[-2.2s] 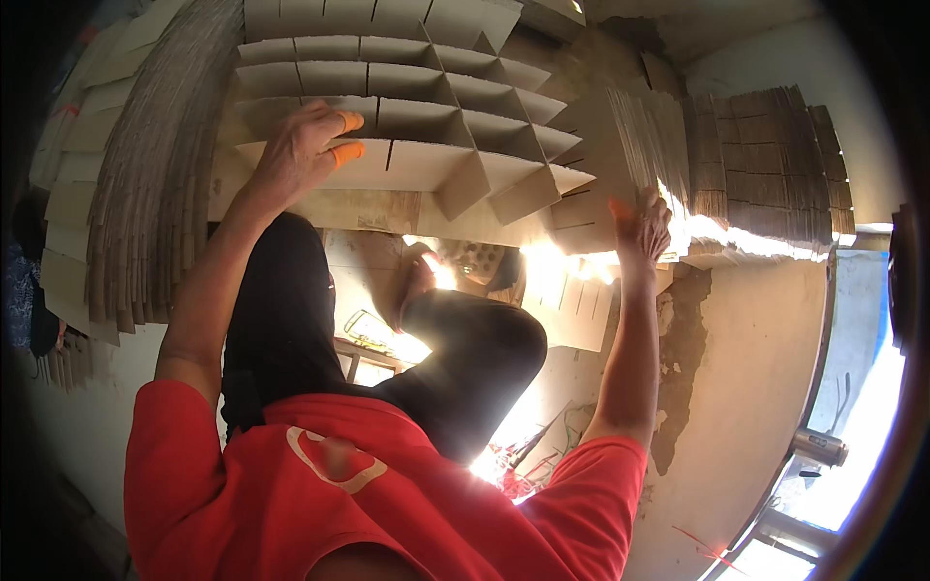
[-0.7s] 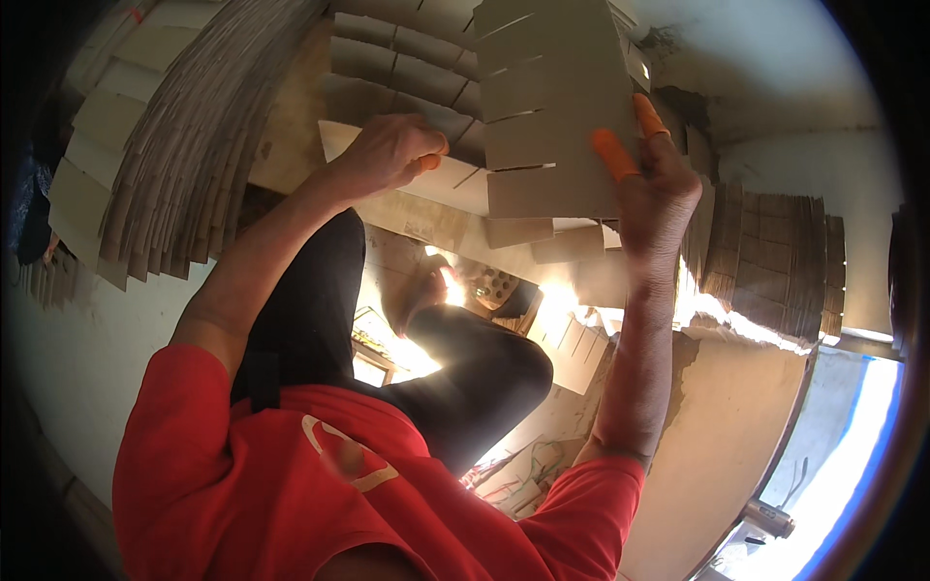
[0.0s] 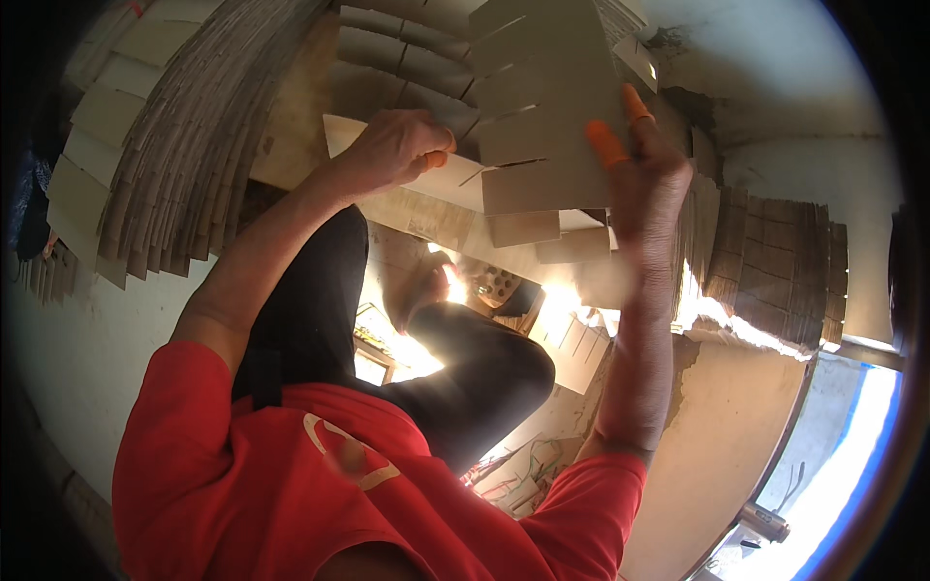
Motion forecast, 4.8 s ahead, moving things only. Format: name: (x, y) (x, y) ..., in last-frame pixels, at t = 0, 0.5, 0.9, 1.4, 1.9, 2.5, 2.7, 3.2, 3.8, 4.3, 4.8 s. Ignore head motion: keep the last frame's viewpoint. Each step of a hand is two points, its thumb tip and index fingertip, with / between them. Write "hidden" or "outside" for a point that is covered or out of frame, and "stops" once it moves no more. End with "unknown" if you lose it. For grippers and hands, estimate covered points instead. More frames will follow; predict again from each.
cardboard divider grid: (448, 105) (441, 98) (440, 91) (445, 98) (486, 123) (487, 127) (485, 125) (478, 128) (404, 98) (393, 91) (434, 124)
short slotted cardboard strip: (546, 99) (541, 88) (529, 82) (492, 98) (482, 131) stops
short slotted cardboard strip: hidden hidden hidden hidden (635, 225) (640, 229) (644, 226) (708, 126) (481, 63) (450, 54) (429, 74)
left hand: (441, 161)/(445, 149) (446, 158)/(449, 147) (445, 156)/(448, 146) (445, 156)/(450, 146) (439, 162)/(450, 134) (393, 145)/(400, 108) (396, 144)/(402, 107) (383, 139)/(388, 108) (386, 130)/(391, 125) (390, 131)/(394, 123) (398, 130)/(401, 122)
right hand: (596, 130)/(624, 93) (591, 122)/(617, 86) (579, 125)/(600, 80) (518, 132)/(516, 112) (661, 219)/(681, 207) (654, 266)/(669, 273) (668, 262)/(671, 268) (737, 192)/(743, 190) (542, 71)/(555, 29) (494, 60)/(504, 45) (486, 83)/(477, 82)

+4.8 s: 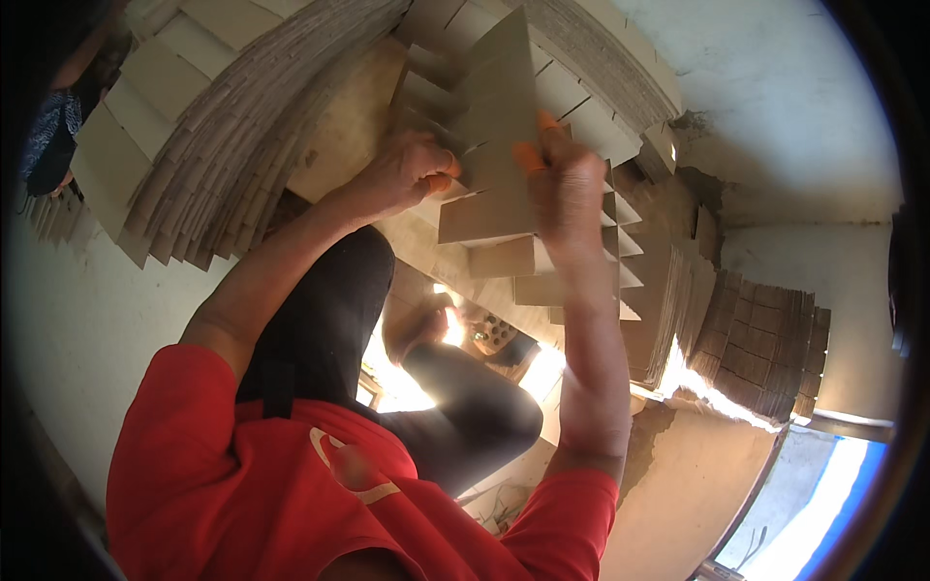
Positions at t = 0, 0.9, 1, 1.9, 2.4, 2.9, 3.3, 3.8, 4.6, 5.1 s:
cardboard divider grid: (480, 182) (499, 178) (508, 177) (177, 37) (224, 4) hidden hidden hidden hidden hidden
short slotted cardboard strip: (501, 259) (522, 206) (532, 205) hidden hidden hidden hidden hidden hidden hidden
short slotted cardboard strip: (491, 138) (463, 158) (477, 164) hidden hidden hidden hidden hidden hidden hidden
bundle of long slotted cardboard strips: (596, 51) (596, 51) (596, 51) (596, 51) (596, 51) (596, 51) (592, 55) (589, 59) (608, 96) (565, 121)
left hand: (446, 180)/(451, 173) (443, 176)/(475, 144) (455, 177)/(497, 136) (202, 46)/(218, 8) (251, 40)/outside outside outside outside outside (441, 87)/(486, 65)
right hand: (542, 160)/(535, 158) (552, 141)/(579, 136) (586, 168)/(632, 151) (652, 282)/(669, 264) (649, 307)/(670, 293) (677, 159)/(678, 156) (671, 109)/(660, 114) (669, 108)/(664, 101) (665, 181)/(674, 169) (597, 224)/(601, 215)

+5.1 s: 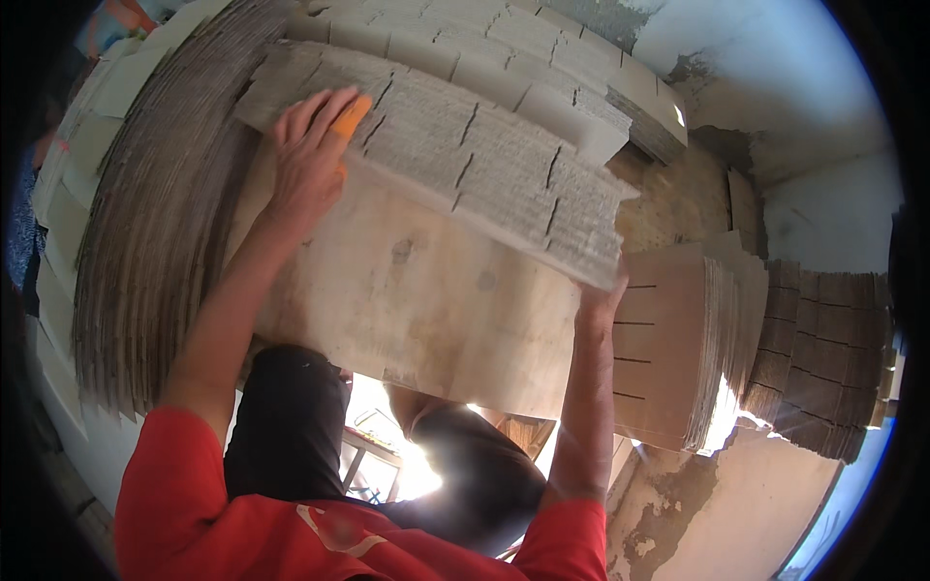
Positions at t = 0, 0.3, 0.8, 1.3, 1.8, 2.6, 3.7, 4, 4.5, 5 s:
bundle of long slotted cardboard strips: (443, 153) (459, 124) (434, 256) stops
long slotted cardboard strip: hidden hidden (444, 162) (448, 169) (433, 201) (409, 298) (446, 347) (442, 351) (437, 391) (428, 392)
short slotted cardboard strip: (657, 346) (657, 346) (657, 346) (655, 343) (725, 354) (678, 351) (621, 326) (625, 340) (664, 311) (659, 278)
left hand: (322, 152)/(356, 101) (357, 104)/(405, 45) (473, 123)/(488, 115) (481, 125)/(486, 127) (480, 203)/(478, 207) (502, 316)/(500, 319) (516, 377)/(514, 378) (513, 386)/(516, 388) (526, 247)/(547, 204) (508, 150)/(520, 142)
right hand: (597, 247)/(602, 230) (591, 289)/(602, 270) (664, 407)/(712, 400) (665, 396)/(694, 388) (703, 440)/(737, 423) (642, 451)/(705, 444) (575, 423)/(631, 407) (564, 427)/(650, 414) (583, 422)/(646, 408) (582, 420)/(647, 396)

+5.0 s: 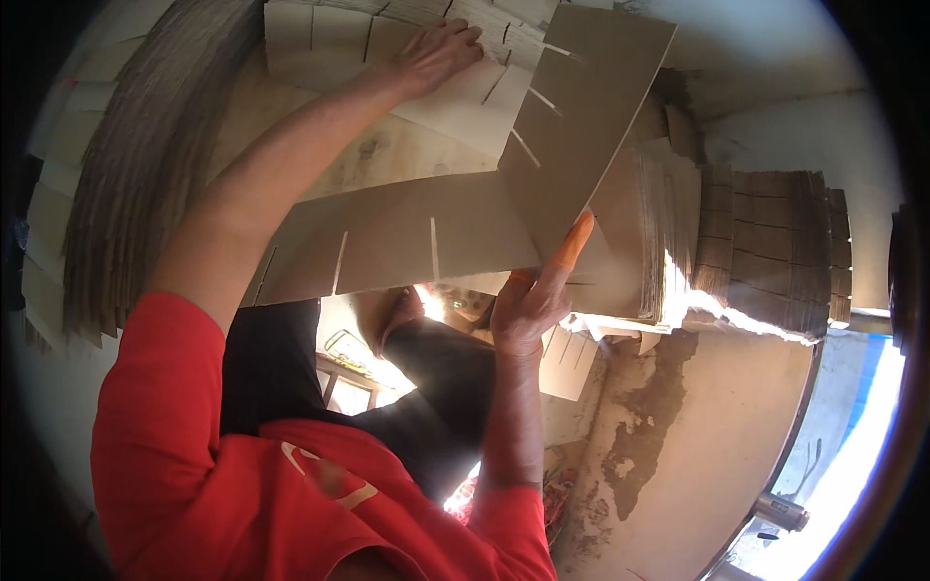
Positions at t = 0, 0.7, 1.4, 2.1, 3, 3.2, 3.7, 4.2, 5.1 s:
long slotted cardboard strip: (400, 237) (408, 251) (411, 270) (399, 279) (413, 265) (408, 260) (403, 273) stops
short slotted cardboard strip: (584, 131) (578, 144) (579, 152) (562, 122) (569, 143) (560, 143) (548, 126) (554, 127) (544, 167)
long slotted cardboard strip: (400, 70) (420, 138) (420, 224) (406, 222) (421, 222) (417, 220) (408, 229) (409, 231) (413, 236)
long slotted cardboard strip: hidden hidden (397, 64) (399, 71) (430, 138) (435, 149) (413, 173) (415, 178) (419, 204)
long slotted cardboard strip: hidden hidden hidden hidden hidden (405, 71) (396, 71) (404, 70) (428, 106)
left hand: (460, 62)/(470, 56) (478, 148)/(491, 152) (497, 132)/(502, 94) (452, 62)/(467, 56) (500, 136)/(509, 136) (502, 172)/(508, 155) (456, 62)/(474, 45) (461, 54)/(476, 49) (481, 102)/(492, 105)
right hand: (538, 262)/(590, 220) (542, 272)/(595, 229) (537, 287)/(582, 247) (531, 282)/(572, 230) (525, 279)/(565, 233) (524, 280)/(564, 237) (522, 286)/(552, 237) (523, 289)/(555, 241) (522, 307)/(550, 254)

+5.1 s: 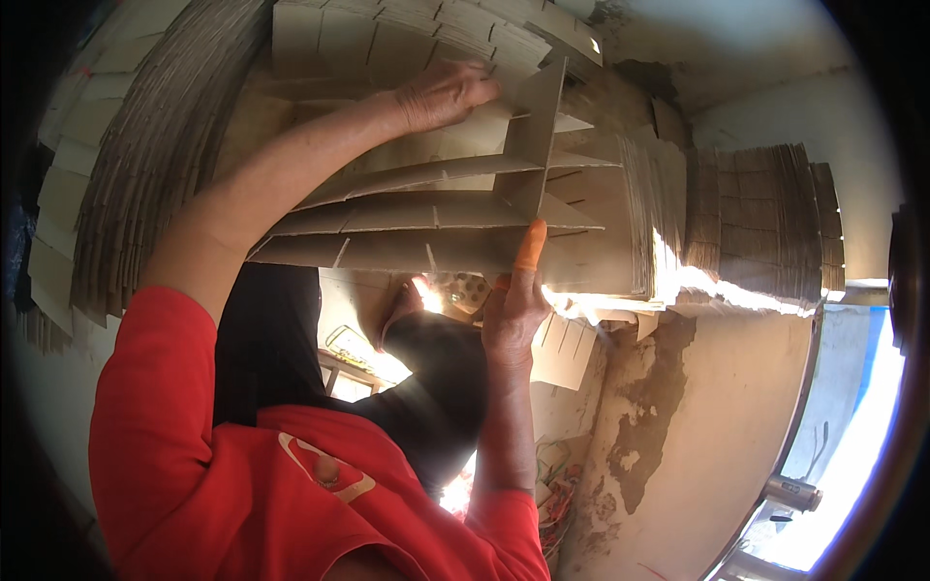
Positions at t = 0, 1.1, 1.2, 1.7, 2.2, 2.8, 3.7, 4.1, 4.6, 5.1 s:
long slotted cardboard strip: (407, 251) (406, 234) (411, 235) (404, 224) (404, 224) (403, 196) (410, 221) (412, 223) (397, 210) (397, 210)
short slotted cardboard strip: (530, 153) (519, 166) (525, 172) (531, 194) (531, 194) (516, 263) (542, 197) stops
long slotted cardboard strip: (410, 212) (408, 191) (414, 197) (410, 185) (410, 185) (403, 165) (417, 170) (417, 170) (407, 171) (401, 166)
long slotted cardboard strip: (414, 174) (412, 153) (421, 159) (414, 148) (414, 148) (403, 132) stops
long slotted cardboard strip: (421, 99) (412, 106) (421, 111) (413, 109) (409, 96) (402, 92) (386, 81) stops
short slotted cardboard strip: hidden (597, 216) (597, 216) (597, 216) (598, 212) (673, 193) (538, 152) (530, 142) (496, 149) (478, 144)
left hand: (469, 95)/(479, 97) (447, 103)/(459, 89) (432, 107)/(448, 81) (311, 139)/(325, 100) (354, 96)/(353, 86) (567, 235)/(577, 232) (398, 211)/(386, 200) (410, 213)/(406, 200) (407, 164)/(410, 147) (409, 150)/(411, 132)
right hand: (516, 283)/(539, 227) (533, 243)/(541, 189) (536, 252)/(542, 194) (620, 264)/(649, 252) (628, 261)/(638, 259) (691, 255)/(705, 251) (618, 228)/(629, 193) (608, 223)/(620, 185) (552, 215)/(565, 165) (529, 213)/(533, 162)

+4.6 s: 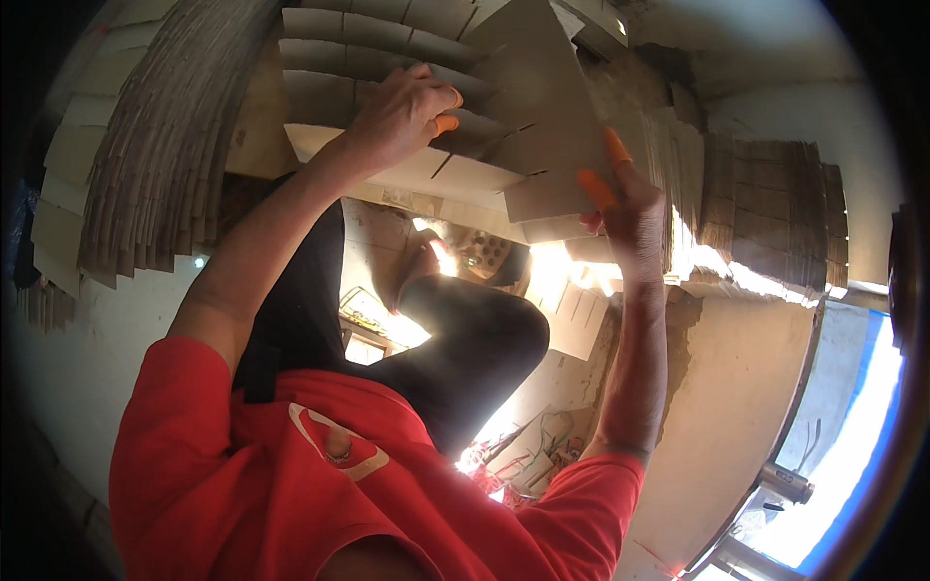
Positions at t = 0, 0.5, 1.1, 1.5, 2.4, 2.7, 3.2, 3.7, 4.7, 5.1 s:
long slotted cardboard strip: (443, 174) (443, 174) (443, 174) (449, 160) (449, 165) (446, 163) (454, 161) (470, 160) (425, 154) (421, 154)
long slotted cardboard strip: (453, 128) (450, 121) (462, 104) (462, 104) (462, 104) (462, 104) (442, 109) (431, 103) stops
short slotted cardboard strip: (545, 113) (526, 107) (516, 103) (526, 114) (531, 117) (530, 124) (516, 152) (498, 195) stops
short slotted cardboard strip: hidden hidden hidden hidden hidden hidden (625, 184) (618, 190) (528, 62) (514, 60)
left hand: (448, 122)/(452, 106) (450, 109)/(454, 91) (469, 87)/(478, 55) (460, 154)/(469, 136) (460, 152)/(468, 140) (459, 150)/(468, 133) (499, 166)/(518, 101) (413, 126)/(430, 75) (389, 129)/(399, 123) (390, 131)/(395, 126)
right hand: (589, 181)/(602, 136) (567, 178)/(572, 131) (533, 164)/(547, 131) (502, 191)/(525, 204) (503, 187)/(518, 182) (498, 194)/(513, 186) (584, 237)/(589, 231) (639, 229)/(661, 221) (609, 100)/(622, 73) (561, 105)/(594, 67)

